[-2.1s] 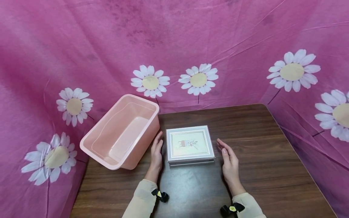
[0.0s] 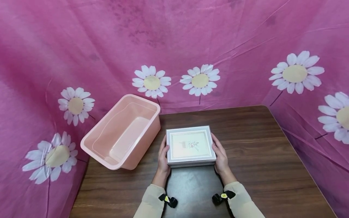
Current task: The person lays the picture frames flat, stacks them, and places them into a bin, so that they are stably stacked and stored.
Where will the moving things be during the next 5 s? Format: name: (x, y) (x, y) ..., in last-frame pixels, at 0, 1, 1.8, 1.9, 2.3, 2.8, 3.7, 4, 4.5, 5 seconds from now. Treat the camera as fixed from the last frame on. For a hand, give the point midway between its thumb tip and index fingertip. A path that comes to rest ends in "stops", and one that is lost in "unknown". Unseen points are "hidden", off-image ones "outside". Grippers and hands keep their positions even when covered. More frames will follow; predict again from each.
stack of picture frames: (190, 146) (191, 146) (192, 143) (192, 143) (191, 142) (191, 140) (190, 136) (190, 133) (188, 129) (182, 125)
left hand: (172, 141) (170, 139) (168, 137) (168, 136) (166, 135) (166, 133) (163, 128) (161, 126) (158, 122) (150, 118)
right hand: (219, 139) (221, 137) (223, 133) (223, 133) (222, 131) (222, 130) (224, 123) (224, 120) (222, 115) (216, 107)

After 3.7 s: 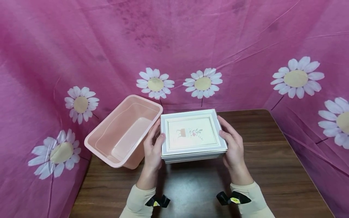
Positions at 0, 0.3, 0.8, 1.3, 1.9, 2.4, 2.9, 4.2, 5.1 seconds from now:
stack of picture frames: (193, 136) (192, 133) (190, 129) (185, 124) (173, 119) (161, 117) (147, 116) (125, 118) (118, 121)
left hand: (166, 127) (164, 125) (161, 121) (155, 118) (141, 113) (128, 112) (112, 113) (94, 120) (91, 127)
right hand: (226, 124) (226, 121) (224, 116) (219, 108) (207, 98) (194, 92) (178, 89) (149, 91) (138, 94)

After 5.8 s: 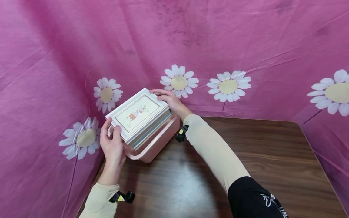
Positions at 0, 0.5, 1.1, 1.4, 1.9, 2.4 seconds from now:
left hand: (117, 123) (120, 123) (124, 124) stops

